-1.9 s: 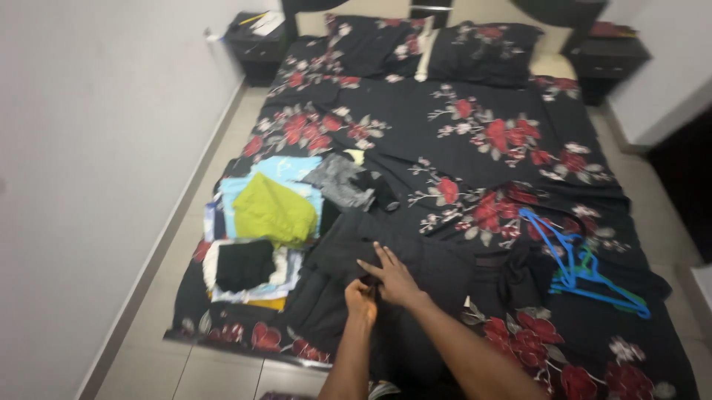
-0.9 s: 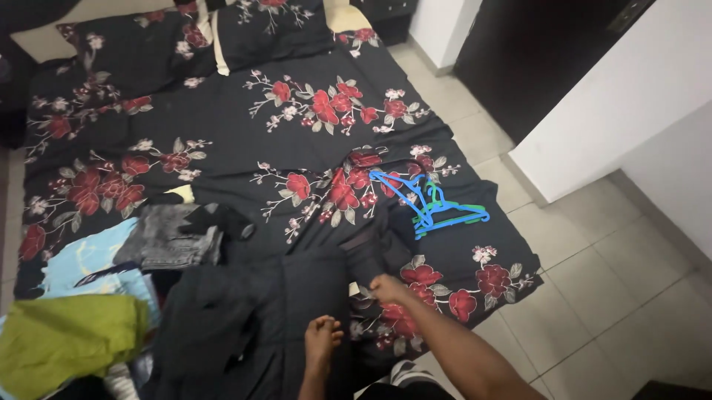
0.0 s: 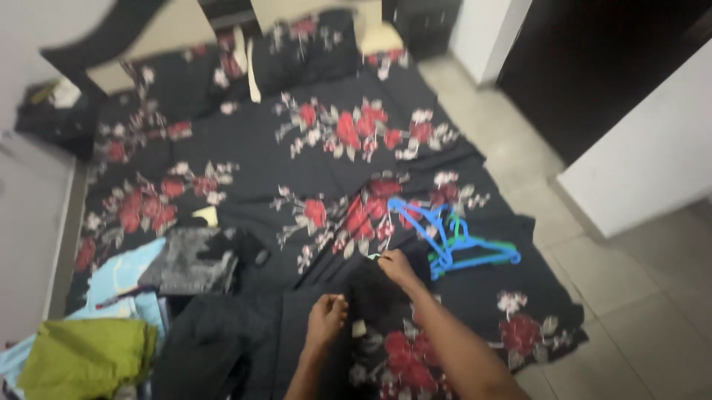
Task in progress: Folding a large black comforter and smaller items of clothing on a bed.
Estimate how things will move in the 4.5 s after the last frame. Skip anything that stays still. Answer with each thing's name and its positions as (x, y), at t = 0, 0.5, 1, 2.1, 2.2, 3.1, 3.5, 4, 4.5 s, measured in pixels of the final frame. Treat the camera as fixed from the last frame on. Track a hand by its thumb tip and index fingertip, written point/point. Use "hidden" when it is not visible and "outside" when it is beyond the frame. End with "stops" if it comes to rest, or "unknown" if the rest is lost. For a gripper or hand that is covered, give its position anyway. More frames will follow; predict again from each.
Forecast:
black garment with mint green band: (374, 284) (338, 252) (297, 262) (296, 343) (258, 384) outside (309, 303) (332, 224) (291, 276)
left hand: (341, 293)/(344, 297) (319, 221)/(340, 217) (262, 243)/(278, 228) (290, 196)/(282, 154) (291, 213)/(268, 145) (281, 193)/(253, 164) (285, 172)/(283, 149) (207, 172)/(216, 164) (145, 165)/(149, 147)
right hand: (380, 260)/(380, 261) (333, 218)/(343, 202) (334, 231)/(324, 216) (276, 184)/(272, 164) (260, 217)/(247, 167) (294, 197)/(245, 153) (329, 141)/(332, 130) (412, 95)/(415, 77) (429, 66)/(434, 60)

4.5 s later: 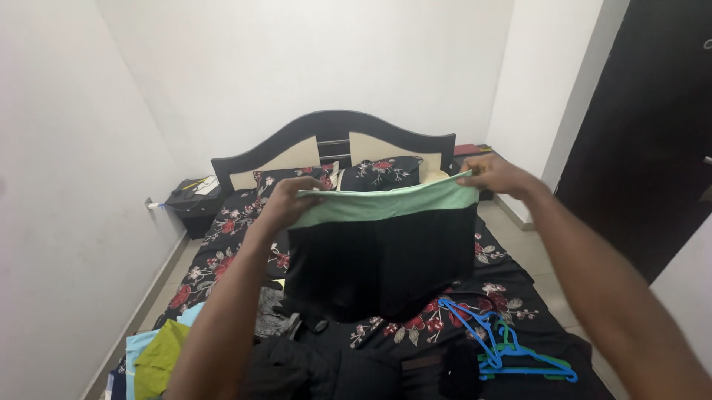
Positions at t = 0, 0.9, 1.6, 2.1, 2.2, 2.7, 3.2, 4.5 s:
black garment with mint green band: (384, 247) (391, 247) (397, 277) (397, 277) (394, 276) (366, 262) (387, 252) (388, 257)
left hand: (323, 200)/(325, 195) (317, 210)/(303, 208) (353, 223)/(341, 220) (387, 223)/(382, 210) (391, 225)/(383, 207) (354, 212)/(362, 194) (340, 212)/(345, 213) (337, 250)/(334, 240)
right hand: (458, 183)/(462, 183) (465, 198)/(472, 198) (417, 210)/(420, 205) (384, 214)/(396, 215) (381, 208)/(392, 214) (395, 244)/(391, 223) (401, 220)/(401, 207) (416, 234)/(412, 227)

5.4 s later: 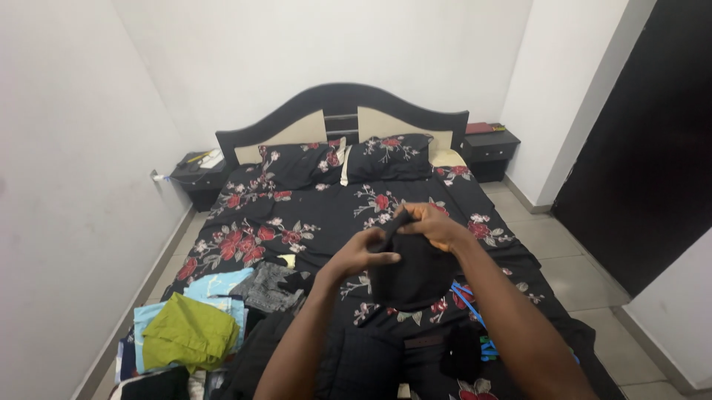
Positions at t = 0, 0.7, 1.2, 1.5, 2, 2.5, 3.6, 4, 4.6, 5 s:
black garment with mint green band: (409, 267) (393, 268) (375, 266) (355, 279) (308, 336) (286, 399) (270, 369) (276, 361) stops
black T-shirt with white logo: (462, 350) (462, 350) (462, 350) (462, 350) (462, 350) (462, 350) (462, 350) (462, 350) (455, 322) (438, 296)
left hand: (393, 255)/(389, 237) (384, 232)/(383, 231) (347, 243)/(324, 244) (332, 265)/(322, 261) (288, 354)/(279, 328) (255, 375)/(252, 378) (248, 362)/(234, 348) (349, 358)/(349, 336) (386, 365)/(382, 347) (405, 334)/(400, 326)
right hand: (399, 231)/(397, 222) (439, 249)/(401, 251) (399, 246)/(384, 251) (377, 264)/(369, 266) (316, 331)/(314, 313) (297, 395)/(298, 399) (343, 397)/outside (405, 361)/(405, 366) (450, 334)/(456, 332) (467, 294)/(459, 290)

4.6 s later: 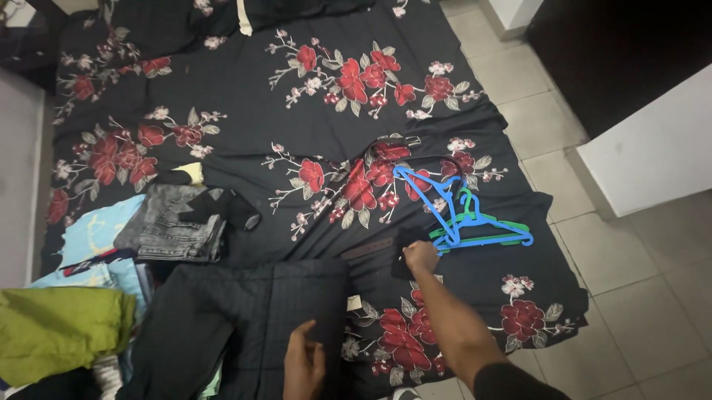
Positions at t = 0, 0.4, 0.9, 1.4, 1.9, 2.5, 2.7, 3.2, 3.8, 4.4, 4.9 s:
black T-shirt with white logo: (407, 247) (378, 266) (331, 292) (330, 335) (335, 324) (329, 352) (326, 360) (325, 349) (333, 362) (300, 342) (319, 349)
left hand: (316, 345)/(311, 321) (335, 320)/(329, 304) (321, 269)/(325, 256) (319, 296)/(334, 277) (317, 289)/(316, 272) (321, 299)/(327, 294) (273, 288)/(295, 286) (198, 314)/(248, 288) (282, 277)/(301, 263) (168, 282)/(180, 275) (149, 300)/(148, 290)
right hand: (403, 251)/(410, 246) (419, 247)/(411, 237) (346, 273)/(331, 253) (351, 258)/(337, 267) (369, 301)/(343, 280) (329, 351)/(339, 345) (348, 322)/(371, 330) (417, 232)/(401, 241) (291, 288)/(276, 280) (377, 250)/(388, 244) (404, 249)/(419, 239)

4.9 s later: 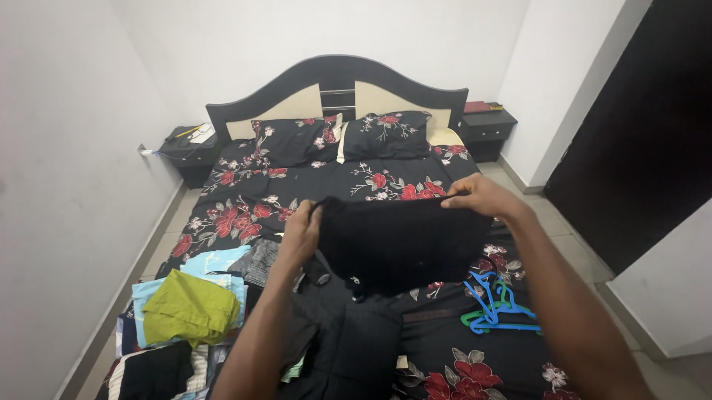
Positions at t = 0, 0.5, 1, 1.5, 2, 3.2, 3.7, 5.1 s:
black T-shirt with white logo: (398, 244) (402, 242) (386, 241) (413, 225) (414, 213) (405, 211) (412, 196) (390, 239)
left hand: (320, 210)/(315, 211) (315, 216)/(317, 207) (388, 181)/(386, 169) (356, 214)/(350, 215) (376, 199)/(371, 174) (343, 132)/(337, 138) (325, 134)/(321, 137) (387, 188)/(381, 200)
right hand: (443, 205)/(451, 207) (469, 196)/(493, 198) (420, 208)/(421, 170) (440, 170)/(436, 170) (483, 140)/(476, 150) (478, 134)/(468, 146) (499, 136)/(493, 152) (393, 183)/(403, 198)

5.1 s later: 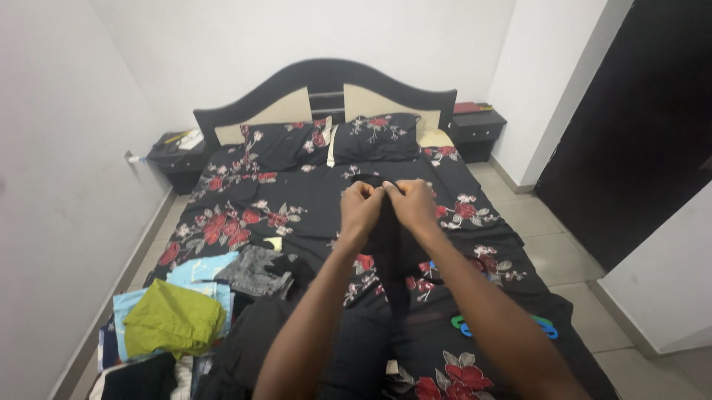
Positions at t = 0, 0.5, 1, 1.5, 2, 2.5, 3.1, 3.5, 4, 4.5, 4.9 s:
black T-shirt with white logo: (385, 239) (374, 239) (394, 246) (369, 215) (380, 237) (376, 263) (380, 271) (384, 239) (383, 265) (395, 249) (397, 241)
left hand: (381, 187)/(376, 200) (381, 192)/(387, 194) (389, 209)/(374, 192) (374, 182)/(356, 182) (349, 227)/(340, 221) (341, 211)/(355, 214) (351, 238)/(356, 229) (375, 222)/(357, 194) (348, 224)/(342, 222) (386, 220)/(377, 210) (396, 225)/(370, 213)
right hand: (387, 182)/(398, 197) (390, 185)/(382, 192) (397, 198)/(382, 193) (388, 221)/(385, 206) (407, 203)/(402, 199) (429, 194)/(393, 207) (410, 236)/(420, 226) (402, 231)/(411, 218) (410, 231)/(408, 234) (404, 230)/(405, 221) (405, 226)/(408, 215)

